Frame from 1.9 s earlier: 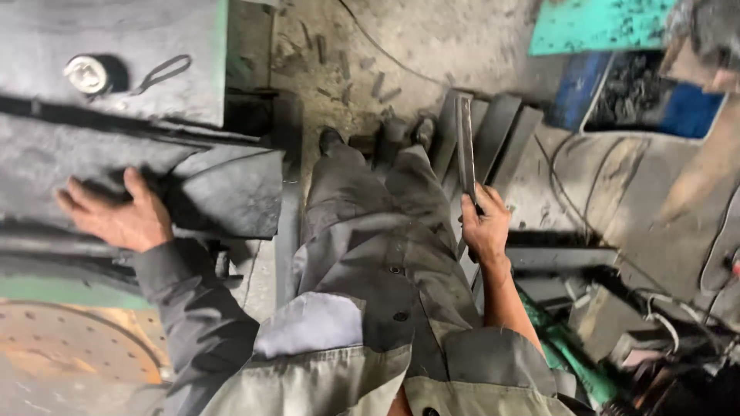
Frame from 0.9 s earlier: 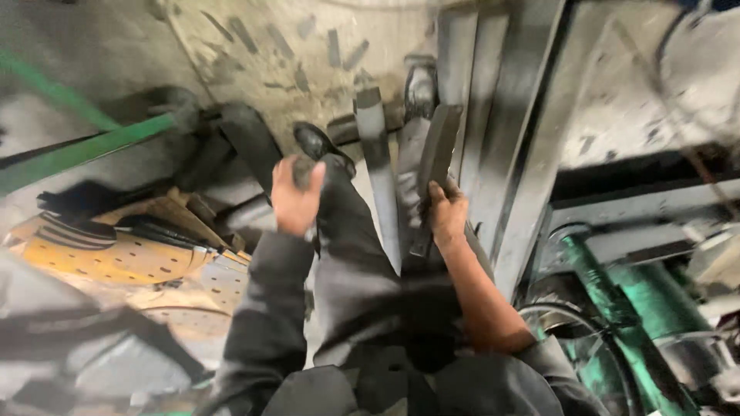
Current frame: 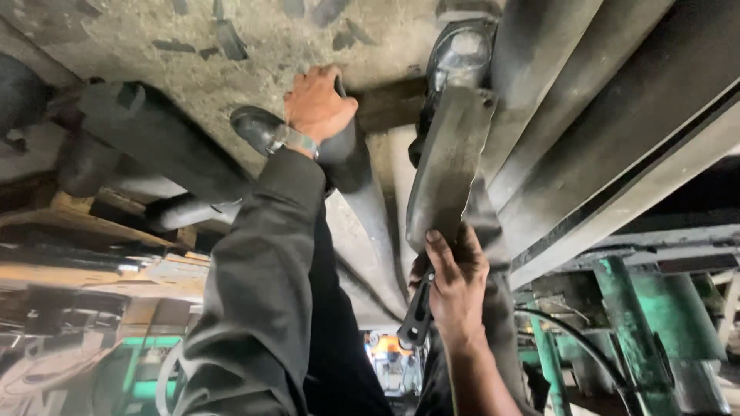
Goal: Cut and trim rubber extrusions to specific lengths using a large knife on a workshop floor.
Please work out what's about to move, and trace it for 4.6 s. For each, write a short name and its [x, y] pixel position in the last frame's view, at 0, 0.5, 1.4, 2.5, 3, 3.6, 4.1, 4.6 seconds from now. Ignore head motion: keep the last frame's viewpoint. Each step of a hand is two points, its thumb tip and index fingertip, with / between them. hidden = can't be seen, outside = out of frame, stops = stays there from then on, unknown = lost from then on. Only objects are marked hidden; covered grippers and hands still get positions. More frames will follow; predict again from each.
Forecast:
large cleaver knife: [445, 196] [410, 202] [386, 170] [389, 140] [390, 132] [380, 130] [379, 124] [384, 125]
long dark rubber extrusion: [356, 179] [322, 102] stops
left hand: [361, 96]/[347, 62] [290, 223]/[281, 204] [397, 250]/[394, 258] [408, 198]/[397, 201] [411, 192]/[398, 194] [398, 194]/[390, 197] [398, 190]/[394, 193] [406, 188]/[406, 196]
right hand: [431, 230]/[430, 230] [411, 227]/[425, 187] [383, 180]/[401, 140] [385, 151]/[395, 117] [387, 146]/[396, 114] [374, 146]/[387, 118] [373, 143]/[392, 105] [368, 142]/[390, 108]

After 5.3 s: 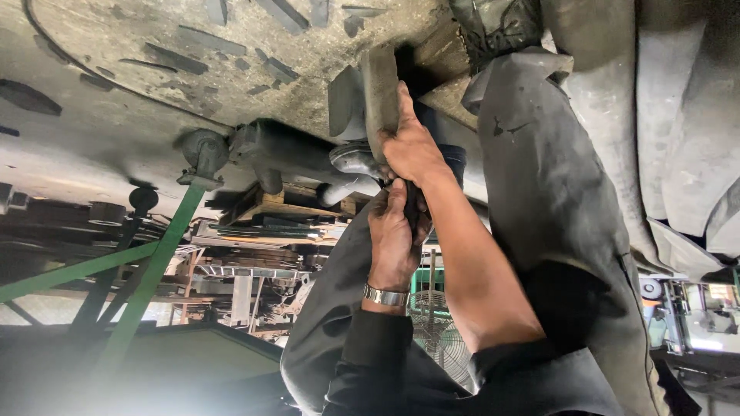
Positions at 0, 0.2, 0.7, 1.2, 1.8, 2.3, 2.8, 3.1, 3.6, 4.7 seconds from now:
large cleaver knife: [383, 118] [381, 118] [380, 115] [377, 118] [374, 132] [380, 111] [388, 134] [381, 103] [378, 145] [382, 120]
left hand: [398, 180]/[411, 189] [397, 179]/[411, 190] [393, 176]/[414, 193] [387, 179]/[406, 196] [381, 192]/[396, 204] [391, 161]/[405, 175] [397, 204]/[412, 219] [395, 158]/[414, 168] [389, 211]/[402, 228] [394, 174]/[407, 187]
right hand: [381, 133]/[406, 77] [382, 136]/[406, 84] [379, 132]/[405, 73] [381, 136]/[404, 81] [383, 140]/[411, 83] [382, 118]/[406, 64] [400, 151]/[396, 114] [395, 109]/[412, 60] [383, 164]/[408, 103] [379, 127]/[405, 76]

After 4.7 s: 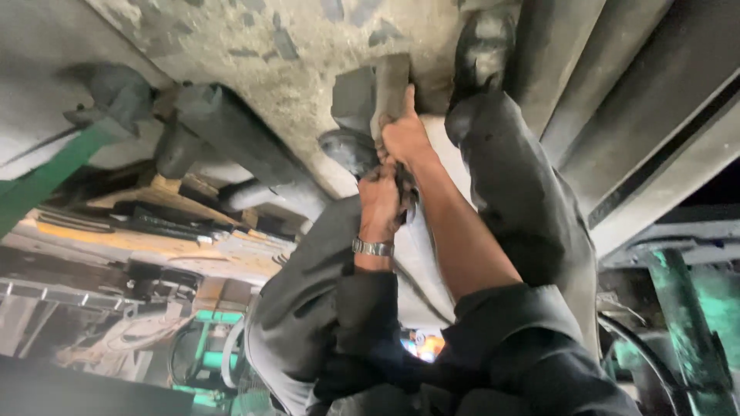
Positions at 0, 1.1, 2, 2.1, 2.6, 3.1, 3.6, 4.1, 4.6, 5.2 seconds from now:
large cleaver knife: [392, 110] [391, 111] [387, 134] [378, 111] [387, 105] [386, 98] [386, 106] [383, 140] [479, 204] [393, 152]
left hand: [392, 158]/[403, 172] [412, 136]/[429, 149] [388, 186]/[396, 200] [395, 180]/[400, 201] [392, 148]/[408, 170] [392, 140]/[409, 162] [391, 144]/[406, 160] [377, 207]/[389, 224] [481, 294]/[487, 301] [326, 198]/[342, 196]
right hand: [383, 116]/[412, 84] [391, 112]/[412, 82] [380, 146]/[409, 111] [377, 138]/[402, 103] [385, 119]/[402, 91] [377, 110]/[393, 83] [380, 114]/[405, 79] [379, 167]/[415, 136] [468, 234]/[475, 200] [383, 223]/[395, 203]

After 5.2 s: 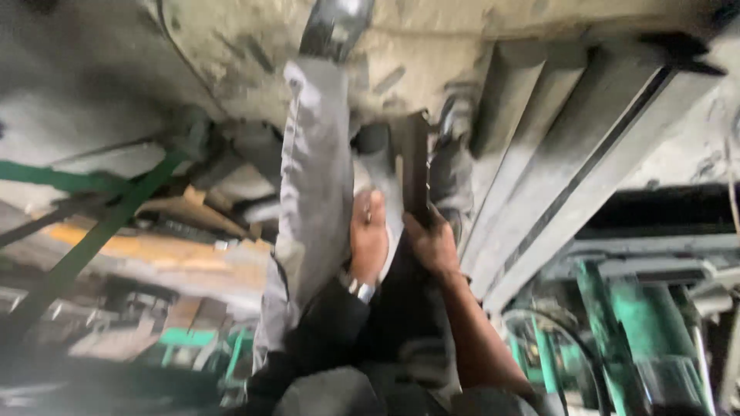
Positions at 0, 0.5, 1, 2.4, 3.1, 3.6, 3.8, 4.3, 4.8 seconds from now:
large cleaver knife: [414, 179] [334, 188] [343, 217] [363, 139] [365, 133] stops
left hand: [380, 201]/[383, 201] [350, 190]/[339, 178] [341, 199]/[338, 194] [358, 128]/[360, 129] [363, 123]/[361, 130] [362, 124]/[358, 130] [363, 124]/[355, 128] [365, 123]/[361, 123] [362, 143]/[349, 136]
right hand: [408, 217]/[411, 208] [326, 265]/[343, 228] [331, 282]/[355, 255] [355, 162]/[367, 161] [358, 159]/[367, 157] stops

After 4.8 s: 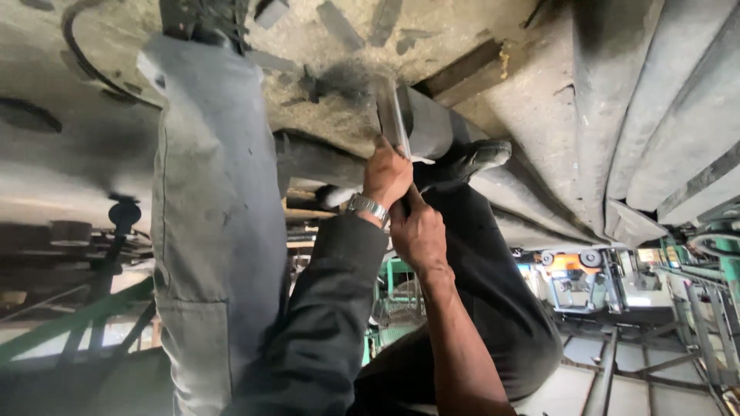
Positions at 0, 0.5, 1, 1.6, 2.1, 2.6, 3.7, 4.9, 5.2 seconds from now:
large cleaver knife: [394, 129] [395, 118] [397, 134] [393, 125] [392, 138] [389, 148] [392, 113] [377, 147] [391, 129]
left hand: [403, 137]/[385, 130] [402, 132]/[394, 134] [402, 143]/[388, 142] [387, 123]/[376, 135] [378, 120]/[377, 144] [375, 149]/[356, 151] [368, 122]/[355, 125] [338, 138]/[320, 152] [382, 122]/[371, 143]
right hand: [396, 195]/[406, 176] [392, 183]/[401, 167] [396, 204]/[407, 179] [399, 199]/[418, 178] [392, 201]/[401, 178] [400, 233]/[407, 208] [391, 199]/[396, 176] [388, 219]/[403, 189] [379, 198]/[394, 173]

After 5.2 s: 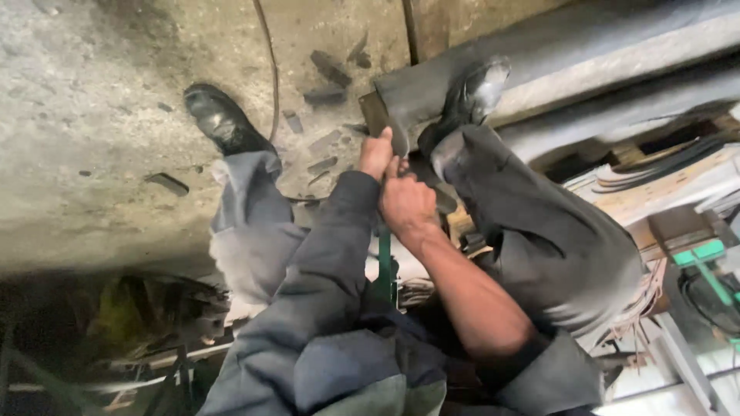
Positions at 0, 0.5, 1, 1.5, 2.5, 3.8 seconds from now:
large cleaver knife: [383, 129] [399, 140] [381, 137] [385, 128] [564, 120] [508, 141]
left hand: [387, 127]/[397, 145] [397, 149]/[397, 158] [385, 136]/[394, 156] [386, 131]/[388, 155] [385, 148]/[389, 93] [382, 96]/[368, 95]
right hand: [393, 184]/[398, 158] [404, 202]/[408, 171] [389, 186]/[397, 166] [380, 189]/[391, 161] [545, 218]/[554, 187] [538, 231]/[528, 213]

